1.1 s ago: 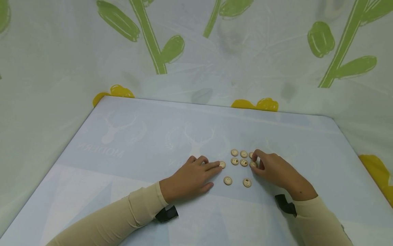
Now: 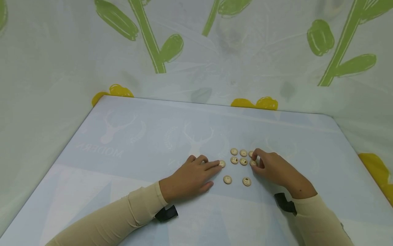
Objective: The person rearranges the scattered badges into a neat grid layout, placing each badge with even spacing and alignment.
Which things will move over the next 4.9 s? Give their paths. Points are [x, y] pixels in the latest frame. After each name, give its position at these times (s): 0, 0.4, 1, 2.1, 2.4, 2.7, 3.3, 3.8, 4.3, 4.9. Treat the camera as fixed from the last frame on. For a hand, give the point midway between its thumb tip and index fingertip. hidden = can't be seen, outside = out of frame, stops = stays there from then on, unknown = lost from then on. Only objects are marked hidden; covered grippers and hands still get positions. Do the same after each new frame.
round wooden badge: [227, 180] [227, 180] [227, 180] [227, 180] [227, 180] [227, 180] [227, 179] [227, 180] [231, 176] [235, 170]
right hand: [252, 165] [251, 165] [248, 165] [235, 172] [232, 175] [229, 179] [225, 185] [226, 185] [229, 179] [234, 175]

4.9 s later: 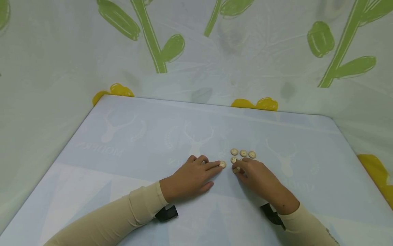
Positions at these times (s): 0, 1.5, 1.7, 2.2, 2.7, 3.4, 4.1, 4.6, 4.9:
right hand: [234, 175] [234, 172] [237, 171] [243, 172] [244, 174] [245, 175] [245, 176] stops

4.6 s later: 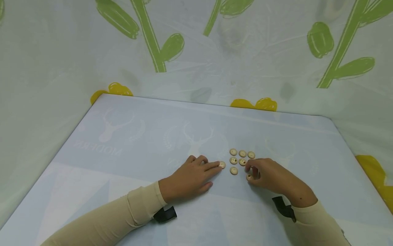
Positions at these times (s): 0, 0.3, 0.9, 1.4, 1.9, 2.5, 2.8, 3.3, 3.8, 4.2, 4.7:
round wooden badge with dark spot: [249, 178] [249, 178] [244, 173] stops
right hand: [246, 179] [246, 179] [241, 177] [240, 176] [240, 175] [241, 172] [246, 167] [250, 167] stops

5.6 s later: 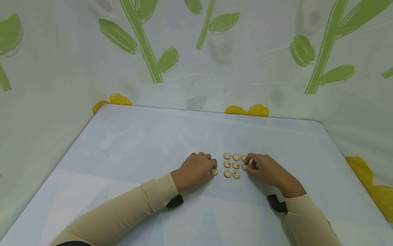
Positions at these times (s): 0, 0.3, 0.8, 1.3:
round wooden badge: [214, 172] [214, 172] [225, 174] [241, 176]
left hand: [213, 173] [213, 173] [224, 175] [239, 178]
right hand: [244, 169] [245, 168] [246, 167] [252, 165]

